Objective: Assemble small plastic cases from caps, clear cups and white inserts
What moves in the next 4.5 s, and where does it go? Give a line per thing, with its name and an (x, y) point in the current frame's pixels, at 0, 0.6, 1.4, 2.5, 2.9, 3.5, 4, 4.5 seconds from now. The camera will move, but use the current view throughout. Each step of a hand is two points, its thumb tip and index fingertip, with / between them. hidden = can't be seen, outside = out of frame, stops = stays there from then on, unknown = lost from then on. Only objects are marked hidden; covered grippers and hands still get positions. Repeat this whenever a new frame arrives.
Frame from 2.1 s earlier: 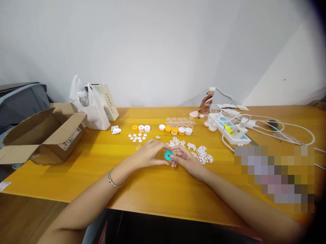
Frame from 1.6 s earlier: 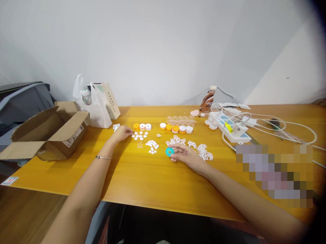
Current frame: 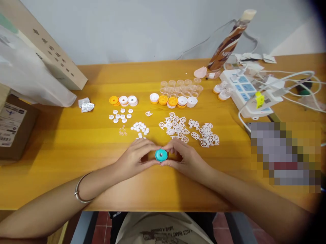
left hand: (159, 162)/(163, 150) (159, 163)/(163, 146) (123, 123)/(125, 124) (162, 161)/(164, 159) (160, 161)/(168, 157) (155, 159)/(163, 154) (159, 157)/(162, 154) (157, 158)/(163, 152)
right hand: (162, 163)/(163, 153) (164, 160)/(161, 148) (173, 157)/(167, 153) (166, 164)/(165, 164) (169, 157)/(165, 161) (170, 155)/(165, 158) (166, 159)/(162, 153) (166, 159)/(163, 153)

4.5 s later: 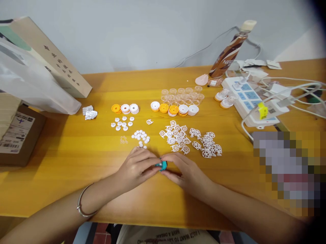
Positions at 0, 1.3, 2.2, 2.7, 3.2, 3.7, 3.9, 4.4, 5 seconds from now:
tiny white gear: hidden hidden hidden hidden (141, 146) (147, 151) (151, 154) (157, 160) (158, 160)
left hand: (157, 169)/(162, 163) (151, 171)/(160, 165) (151, 174)/(161, 169) (137, 147)/(142, 142) (140, 147)/(142, 147) (151, 166)/(158, 164) (153, 165)/(159, 163) (150, 169)/(157, 163) (149, 170)/(160, 163)

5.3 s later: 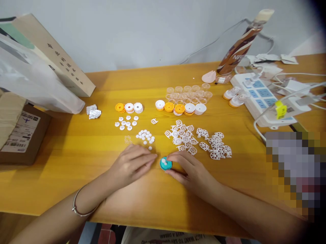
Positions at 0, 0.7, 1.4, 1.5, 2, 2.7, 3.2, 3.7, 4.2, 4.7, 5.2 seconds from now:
teal round cap: (166, 163) (166, 165) (167, 164) (166, 164) (166, 165) (167, 167) (168, 165) (169, 167) (171, 163) (173, 156) (176, 160)
white round cap: (160, 104) (160, 104) (160, 104) (160, 104) (160, 104) (160, 104) (160, 104) (160, 105) (158, 140) (163, 147) (171, 161)
small white disc with peg: (166, 163) (166, 164) (166, 165) (166, 165) (166, 165) (167, 165) (167, 165) (169, 166) (171, 163) (173, 156) hidden
tiny white gear: (164, 161) (166, 161) (166, 161) (166, 161) (166, 161) (167, 161) (168, 161) (169, 162) (170, 159) (173, 153) hidden
tiny white gear: hidden hidden (165, 168) (165, 168) (166, 169) (165, 170) (167, 169) (169, 170) (171, 167) (173, 160) hidden
left hand: (151, 163)/(159, 156) (148, 150)/(150, 149) (159, 177)/(165, 173) (160, 177)/(165, 173) (158, 176)/(164, 173) (162, 168)/(167, 166) (161, 163)/(168, 157) (162, 106)/(166, 101) (153, 142)/(159, 132) (159, 150)/(165, 139) (168, 168)/(177, 155)
right hand: (169, 170)/(167, 164) (170, 169)/(167, 163) (171, 169)/(167, 162) (171, 169)/(167, 162) (171, 169)/(167, 162) (169, 171)/(167, 164) (169, 174)/(167, 160) (171, 178)/(168, 160) (172, 174)/(170, 157) (174, 165)/(171, 151) (173, 170)/(166, 155)

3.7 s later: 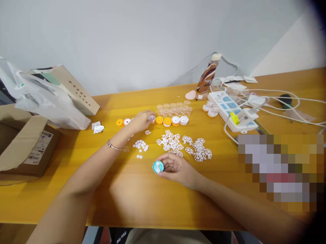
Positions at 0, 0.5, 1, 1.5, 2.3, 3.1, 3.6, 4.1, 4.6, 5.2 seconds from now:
teal round cap: (158, 167) (160, 164) (162, 159) (163, 161) (163, 164) (163, 164) (163, 165) (159, 170) (162, 167) (162, 166)
white round cap: (152, 119) (149, 146) (152, 151) (158, 161) (158, 164) stops
small white disc with peg: (158, 167) (160, 164) (162, 159) hidden hidden hidden hidden hidden hidden hidden
tiny white gear: (158, 163) (159, 161) (161, 156) hidden hidden hidden hidden hidden hidden hidden
tiny white gear: (158, 170) (160, 167) (161, 162) hidden hidden hidden hidden hidden hidden hidden
left hand: (153, 120)/(157, 116) (145, 147)/(150, 140) (149, 153)/(154, 144) (156, 167)/(163, 156) (158, 172)/(162, 159) (155, 169)/(161, 159) (155, 169)/(161, 161) (156, 167)/(160, 161) (157, 170)/(159, 160) (154, 170)/(160, 160)
right hand: (160, 176)/(158, 162) (160, 172)/(159, 160) (162, 165)/(160, 155) (161, 168)/(156, 158) (161, 170)/(162, 162) (161, 171)/(160, 160) (160, 171)/(158, 162) (162, 169)/(158, 160) (160, 171)/(155, 159) (160, 172)/(159, 160)

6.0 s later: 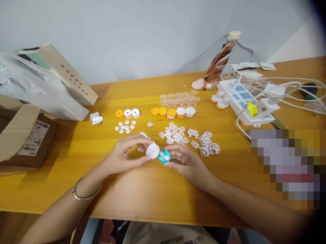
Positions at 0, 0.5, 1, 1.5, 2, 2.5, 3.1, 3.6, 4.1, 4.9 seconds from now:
teal round cap: (165, 156) (168, 152) (164, 156) (162, 162) (165, 159) (166, 154) (165, 155) (165, 157) (166, 162) (166, 163)
white round cap: (153, 151) (152, 154) (153, 169) (153, 169) (153, 169) (152, 167) (156, 150) (159, 155) (161, 163) (160, 164)
small white disc with peg: (164, 156) (168, 152) (164, 156) (162, 162) (164, 159) (166, 154) (165, 155) hidden hidden hidden
left hand: (149, 158)/(154, 145) (152, 158)/(157, 151) (154, 160)/(158, 155) (156, 166)/(160, 162) (153, 165)/(165, 160) (154, 178)/(156, 167) (154, 157)/(159, 145) (156, 162)/(163, 149) (155, 165)/(168, 157) (159, 171)/(165, 161)
right hand: (165, 165)/(164, 151) (168, 160)/(167, 147) (165, 165)/(163, 151) (163, 172)/(159, 156) (167, 169)/(163, 153) (168, 163)/(165, 149) (167, 164)/(164, 150) (166, 165)/(163, 151) (164, 169)/(158, 155) (164, 170)/(165, 158)

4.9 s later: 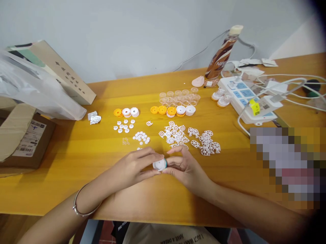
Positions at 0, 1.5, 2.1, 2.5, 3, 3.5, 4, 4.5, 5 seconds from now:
white round cap: (160, 164) (155, 173) stops
white perforated insert: hidden hidden (158, 142) (156, 146) (157, 149) (155, 148) (157, 150) (165, 160) (165, 160)
white perforated insert: hidden hidden (193, 131) (175, 147) (171, 148) (170, 150) (170, 152) (169, 161) (170, 160)
left hand: (159, 172)/(165, 161) (161, 136)/(163, 135) (155, 148)/(158, 147) (154, 151)/(158, 142) (156, 152)/(161, 144) (156, 152)/(158, 144) (154, 154)/(161, 144) (162, 164)/(169, 155) (160, 163)/(169, 155)
right hand: (164, 170)/(165, 158) (193, 135)/(194, 133) (195, 132)/(190, 131) (177, 147)/(174, 142) (174, 153)/(169, 144) (171, 157)/(174, 154) (173, 153)/(175, 148) (169, 165)/(171, 154) (170, 163)/(172, 151)

